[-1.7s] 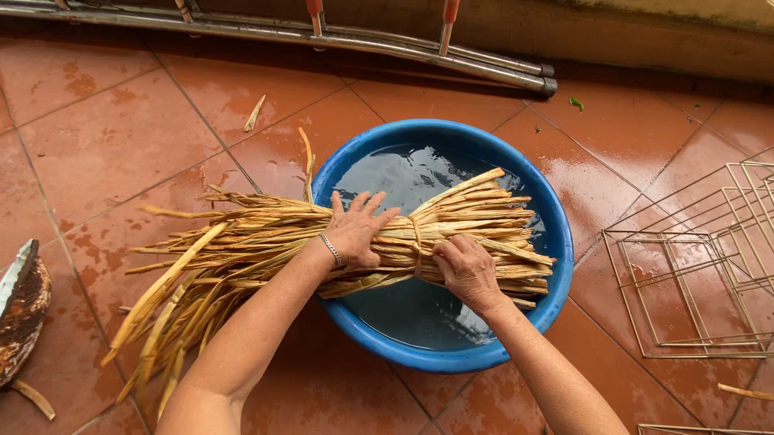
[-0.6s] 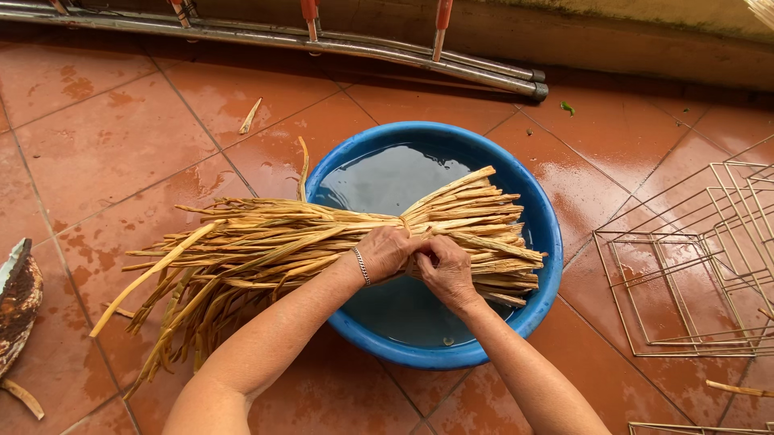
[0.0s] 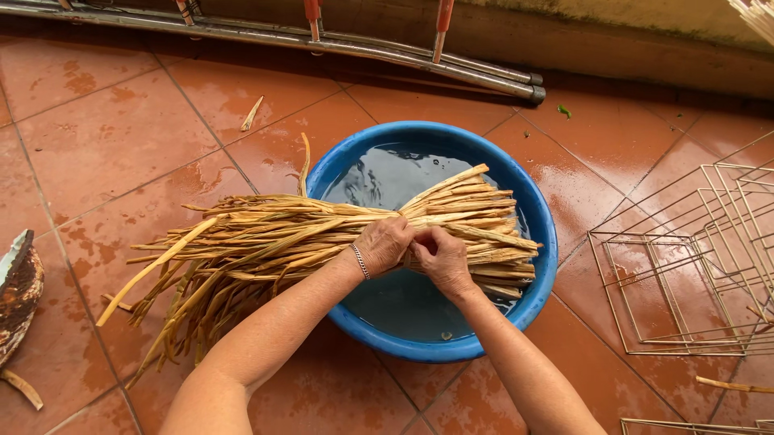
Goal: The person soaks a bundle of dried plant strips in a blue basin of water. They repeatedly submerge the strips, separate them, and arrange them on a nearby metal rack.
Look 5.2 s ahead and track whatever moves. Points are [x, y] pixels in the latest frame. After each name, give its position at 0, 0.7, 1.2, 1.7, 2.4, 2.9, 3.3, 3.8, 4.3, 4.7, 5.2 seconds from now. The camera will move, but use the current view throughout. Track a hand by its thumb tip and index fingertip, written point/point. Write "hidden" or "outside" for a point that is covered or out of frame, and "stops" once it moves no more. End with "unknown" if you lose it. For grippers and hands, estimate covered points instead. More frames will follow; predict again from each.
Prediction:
large bundle of dried plant strips: [330, 240] [327, 244] [327, 243] [325, 236] [328, 239] [332, 206] stops
short plant strip binding: [408, 242] [405, 249] [406, 247] [407, 254] [410, 299] [410, 299] hidden hidden hidden hidden hidden
small bunch of dried plant strips: hidden hidden hidden hidden hidden hidden hidden [429, 266] [434, 283] [439, 283] [416, 291]
left hand: [409, 253]/[409, 239] [407, 250]/[402, 245] [397, 258]/[404, 260] [406, 235]/[407, 233] [382, 262]/[377, 194] [355, 218]/[389, 209] [354, 228]/[384, 218] [391, 286]/[412, 269] [411, 284]/[412, 276] [428, 290]/[426, 289] [441, 282]/[435, 286]
right hand: [414, 244]/[417, 240] [415, 256]/[424, 258] [456, 224]/[452, 228] [415, 255]/[423, 265] [433, 306]/[431, 296] [426, 275]/[427, 224] [441, 261]/[417, 229] [462, 298]/[461, 280] [462, 323]/[450, 298] [500, 262]/[479, 271] [438, 278]/[437, 288]

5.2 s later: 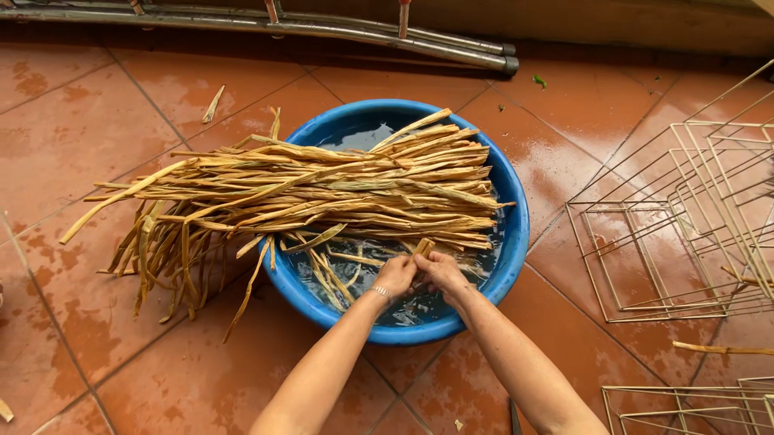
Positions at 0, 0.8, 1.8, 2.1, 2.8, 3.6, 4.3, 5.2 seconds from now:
small bunch of dried plant strips: [393, 271] [397, 299] [434, 272] [384, 259] [359, 315] [350, 312] [348, 334] [364, 315]
left hand: [417, 260]/[413, 265] [421, 288]/[412, 299] [306, 298]/[294, 297] [241, 258]/[232, 259] [407, 271]/[400, 269] [376, 274]/[376, 276] [399, 272]/[391, 283] [354, 320]/[341, 321]
right hand: [415, 257]/[415, 267] [435, 242]/[444, 245] [640, 220]/[627, 224] [567, 223]/[563, 234] [428, 270]/[422, 272] [412, 265]/[403, 265] [414, 261]/[411, 259] [493, 245]/[483, 250]

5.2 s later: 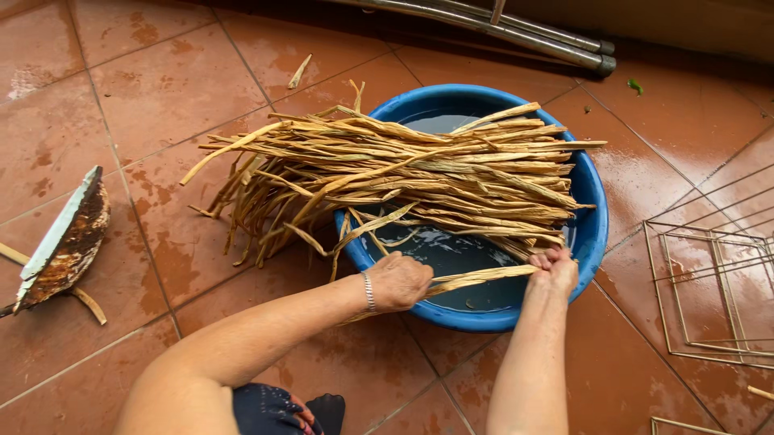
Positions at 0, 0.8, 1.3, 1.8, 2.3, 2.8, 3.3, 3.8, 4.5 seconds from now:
small bunch of dried plant strips: [429, 286] [410, 305] [447, 330] [435, 278] [505, 257] [563, 242] [612, 225] [580, 219] [388, 272]
left hand: [430, 287]/[416, 286] [281, 213]/[286, 208] [469, 205]/[472, 210] [458, 259]/[451, 271] [418, 253]/[405, 255] [388, 226]/[382, 230] [486, 294]/[506, 208] [433, 223]/[427, 223] [455, 238]/[455, 222]
right hand: [567, 243]/[556, 246] [549, 214]/[543, 230] [488, 216]/[489, 218] [543, 221]/[534, 225] [687, 258]/[673, 264] outside outside outside [500, 261]/[501, 253]

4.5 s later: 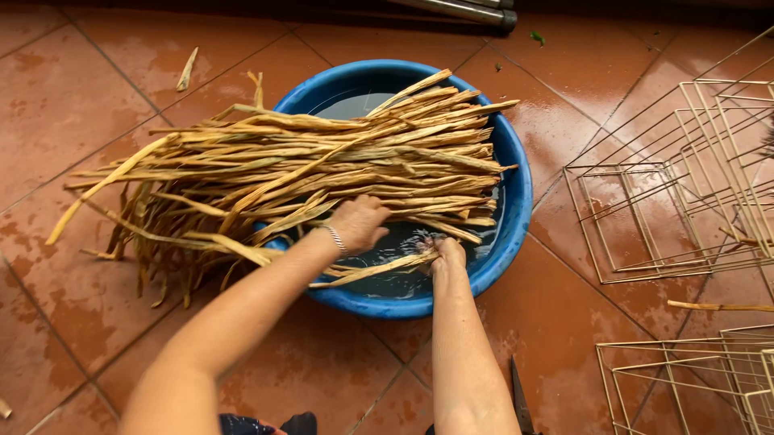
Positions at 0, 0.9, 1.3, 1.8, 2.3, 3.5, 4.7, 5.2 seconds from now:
small bunch of dried plant strips: [333, 278] [320, 267] [323, 268] [336, 279] [351, 281] [461, 239] [391, 292] [384, 301]
left hand: [388, 234]/[385, 218] [383, 208]/[388, 203] [408, 214]/[405, 208] [392, 251]/[393, 244] [436, 221]/[431, 236] [336, 259]/[325, 261] [387, 258]/[389, 252] [412, 216]/[411, 231]
right hand: [439, 239]/[438, 232] [459, 210]/[456, 213] [461, 224]/[457, 226] [435, 217]/[438, 219] [440, 214]/[434, 217] [634, 223]/[628, 218] [435, 222]/[437, 228] [421, 210]/[414, 214]

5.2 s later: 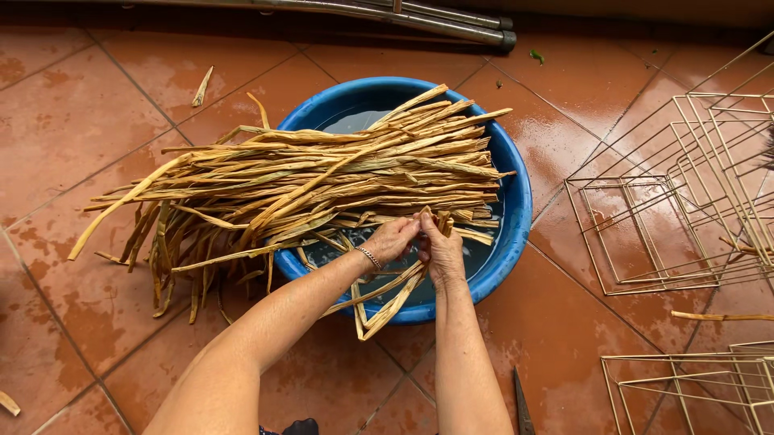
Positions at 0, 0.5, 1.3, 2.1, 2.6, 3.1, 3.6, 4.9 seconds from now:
small bunch of dried plant strips: [387, 304] [419, 272] [542, 198] [533, 235] [555, 194] [534, 204] [356, 259] [328, 263]
left hand: [418, 222]/[416, 236] [440, 225]/[435, 237] [532, 174]/[525, 193] [389, 277]/[386, 281] [458, 276]/[436, 189] [430, 255]/[430, 243] [280, 248]/[274, 232] [360, 261]/[351, 258]
right hand: [426, 215]/[420, 219] [487, 193]/[484, 198] [624, 85]/[612, 95] [684, 177]/[675, 175] [643, 105]/[630, 114] [761, 133]/[731, 167] [460, 211]/[464, 222] [408, 279]/[379, 242]

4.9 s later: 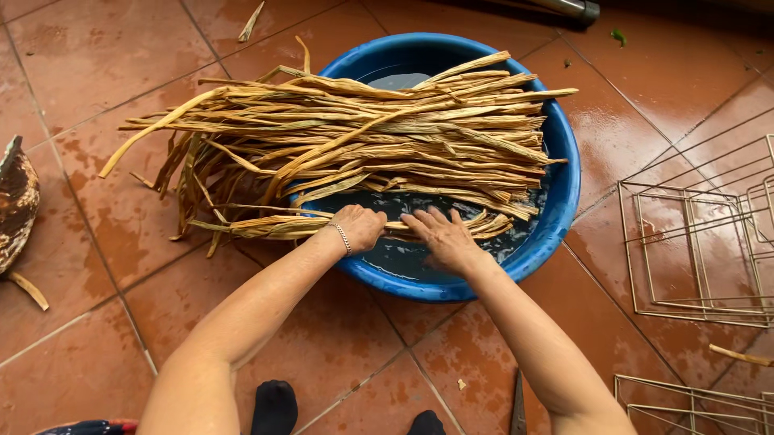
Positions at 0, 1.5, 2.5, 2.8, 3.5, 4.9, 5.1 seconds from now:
small bunch of dried plant strips: [351, 227] [438, 227] [529, 203] [688, 172] [604, 246] [598, 250] [598, 250]
single long dried plant strip: hidden hidden hidden hidden hidden [441, 248] [416, 235]
left hand: [383, 231]/[375, 227] [369, 223]/[365, 219] [424, 171]/[420, 167] [619, 66]/[711, 24] [437, 208]/[443, 199] [441, 253]/[432, 259] [394, 248]/[389, 251]
right hand: [430, 259]/[405, 215] [521, 241]/[535, 226] [670, 245]/[669, 246] [674, 270]/[666, 275] [594, 239]/[596, 240] [506, 202]/[501, 204] [514, 193]/[512, 190]

